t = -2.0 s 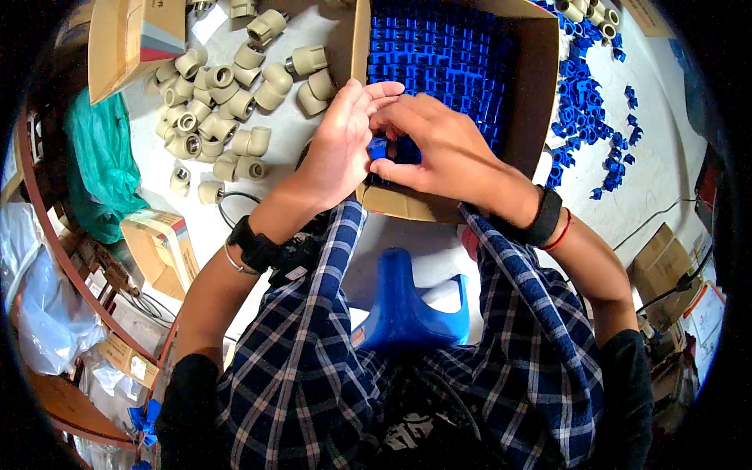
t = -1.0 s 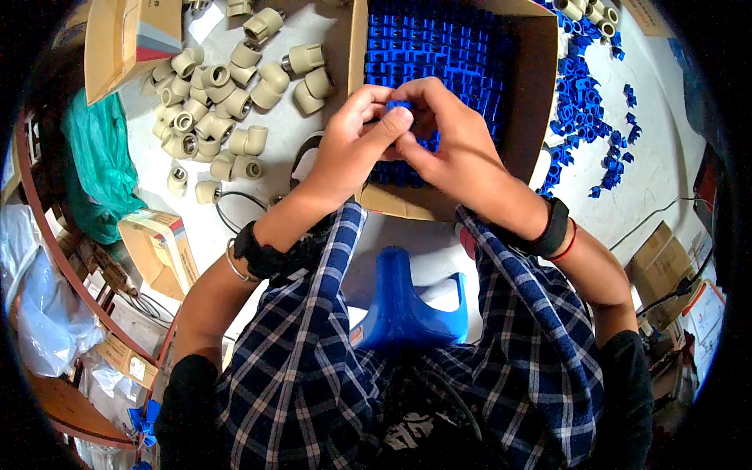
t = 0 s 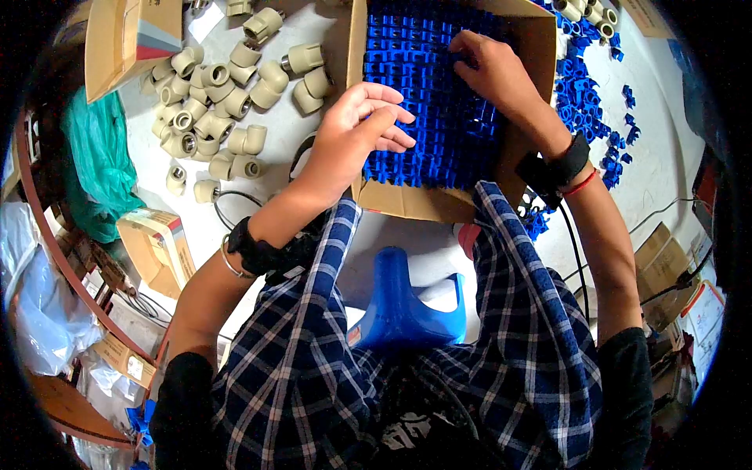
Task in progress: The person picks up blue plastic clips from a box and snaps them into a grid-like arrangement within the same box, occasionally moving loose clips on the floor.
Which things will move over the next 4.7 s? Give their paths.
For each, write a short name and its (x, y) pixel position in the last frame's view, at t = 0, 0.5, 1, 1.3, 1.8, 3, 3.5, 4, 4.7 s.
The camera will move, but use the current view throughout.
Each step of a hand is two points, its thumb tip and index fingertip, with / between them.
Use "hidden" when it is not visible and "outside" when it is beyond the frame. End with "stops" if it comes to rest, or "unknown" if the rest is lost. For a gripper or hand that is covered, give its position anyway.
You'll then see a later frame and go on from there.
right hand: (460, 58)/(457, 44) (468, 59)/(456, 45) (467, 54)/(459, 38) (524, 31)/(519, 18) (515, 41)/(504, 26) (484, 59)/(484, 49) (488, 62)/(490, 48) (482, 65)/(483, 55) (482, 60)/(478, 50)

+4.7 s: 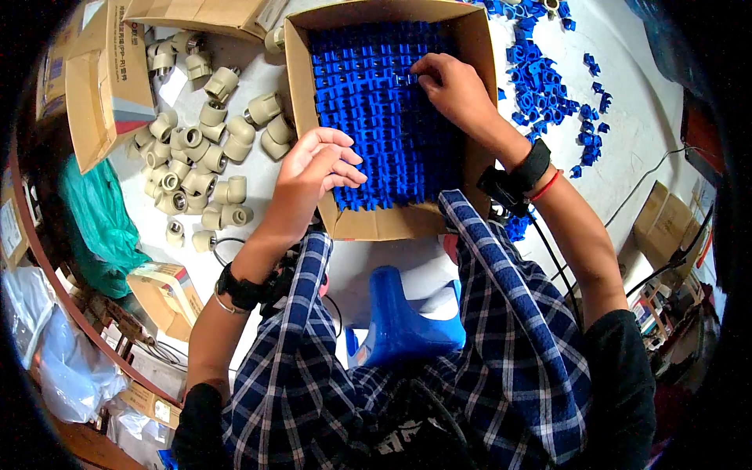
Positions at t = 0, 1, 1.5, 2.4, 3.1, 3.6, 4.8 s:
left hand: (339, 139)/(350, 138) (326, 90)/(322, 83) (327, 87)/(324, 79) (392, 216)/(364, 169) (388, 214)/(361, 167) (430, 192)/(434, 142) (434, 180)/(441, 132)
right hand: (423, 72)/(418, 64) (556, 89)/(566, 77) (540, 80)/(553, 66) stops

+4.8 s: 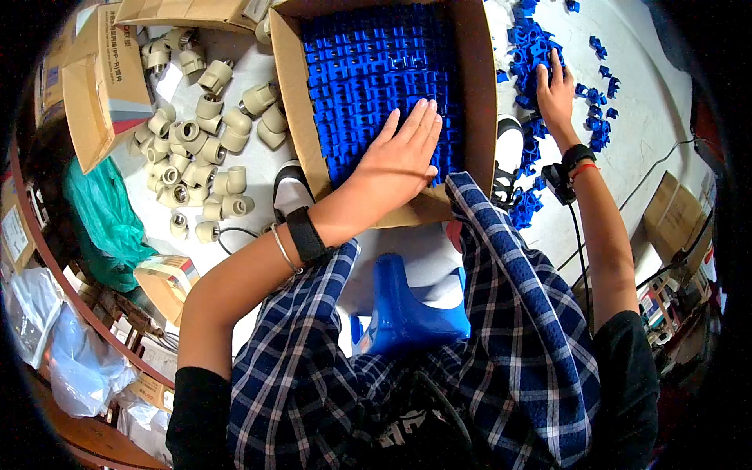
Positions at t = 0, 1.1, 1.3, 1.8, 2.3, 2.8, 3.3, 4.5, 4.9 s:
handful of blue plastic clips: hidden hidden hidden hidden hidden hidden (537, 88) (550, 104) (395, 272)
left hand: (433, 165)/(439, 115) (454, 149)/(453, 120) (456, 152)/(461, 113) (451, 155)/(455, 108) (452, 147)/(460, 114) (449, 144)/(457, 121) (422, 153)/(427, 141) (414, 138)/(430, 137) (445, 236)/(462, 238)

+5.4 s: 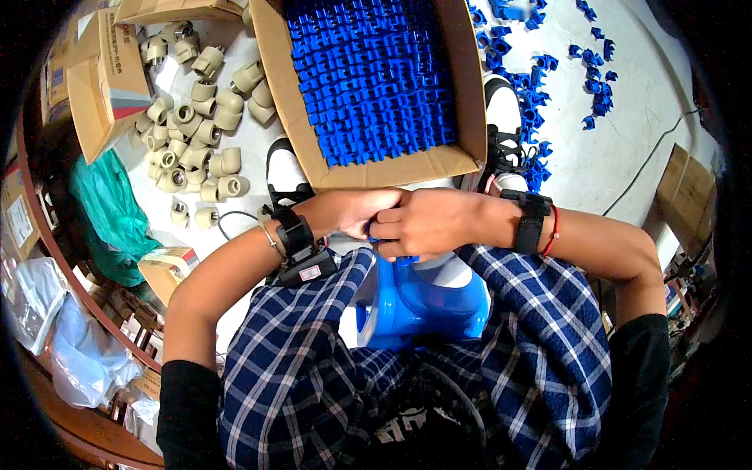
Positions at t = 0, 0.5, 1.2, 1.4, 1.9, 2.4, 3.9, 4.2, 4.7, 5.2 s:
handful of blue plastic clips: (385, 244) (388, 242) (391, 233) (384, 223) stops
blue plastic clip: hidden hidden (402, 121) (405, 91) (403, 73) outside hidden hidden hidden hidden
left hand: (418, 192)/(430, 199) (411, 195)/(422, 217) (431, 223)/(420, 246) (423, 211)/(415, 236) stops
right hand: (409, 250)/(389, 241) (404, 249)/(390, 238) (385, 135)/(380, 110) (390, 105)/(375, 86) (397, 79)/(378, 66) outside (415, 6)/(407, 4) (416, 20)/(414, 15) (412, 20)/(399, 7) outside

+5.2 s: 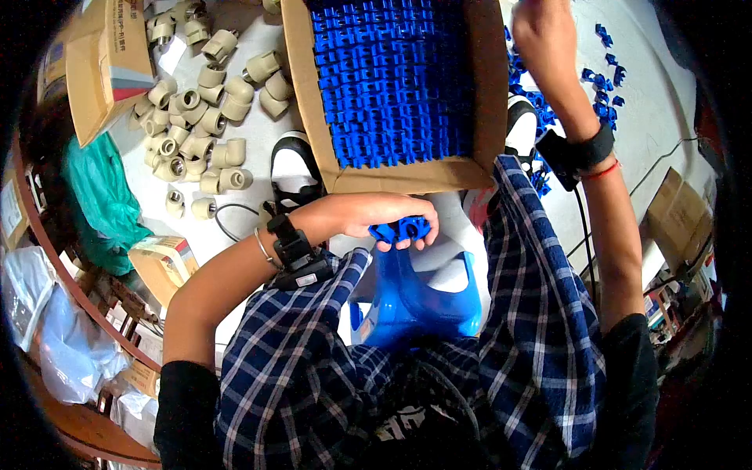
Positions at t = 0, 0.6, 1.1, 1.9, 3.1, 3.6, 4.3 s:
handful of blue plastic clips: (399, 230) (401, 230) (400, 234) (406, 171) (386, 137) (383, 135) (378, 135)
left hand: (434, 218)/(426, 240) (437, 217)/(427, 239) (441, 222)/(428, 247) (445, 143)/(437, 180) (424, 102)/(421, 135) (417, 109)/(416, 133) (415, 106)/(413, 132)
right hand: (528, 7)/outside (493, 114)/(495, 103) (508, 91)/(510, 82) (520, 23)/(514, 5) (460, 23)/(459, 22) stops

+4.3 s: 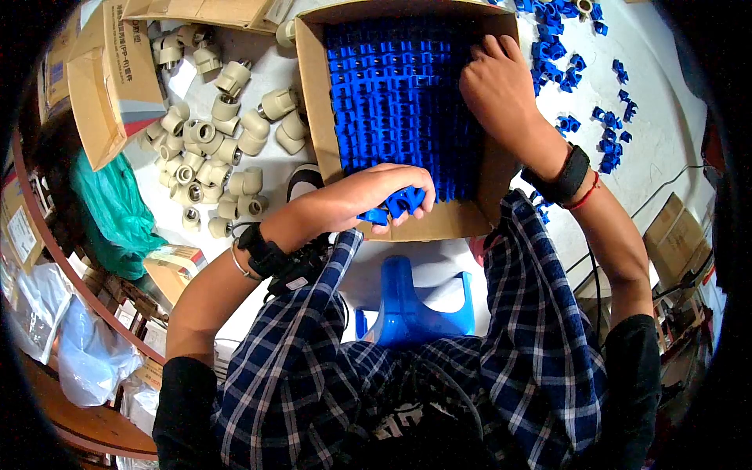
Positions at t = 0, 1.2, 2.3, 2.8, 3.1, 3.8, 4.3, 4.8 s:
handful of blue plastic clips: (394, 206) (390, 209) (417, 255) (409, 244) (400, 223) (372, 164) (404, 155) (407, 177)
blue plastic clip: hidden hidden hidden hidden hidden (384, 129) (423, 55) (420, 56)
left hand: (428, 179)/(425, 205) (418, 201)/(419, 210) (443, 235)/(441, 249) (436, 220)/(437, 235) (421, 190)/(431, 212) (378, 103)/(402, 130) (427, 124)/(431, 150) (433, 154)/(429, 175)
right hand: (475, 80)/(477, 78) (552, 72)/(553, 63) (526, 155)/(541, 145) (545, 108)/(555, 107) (498, 122)/(499, 111) (398, 135)/(390, 109) (440, 45)/(421, 56) (432, 41)/(422, 58)

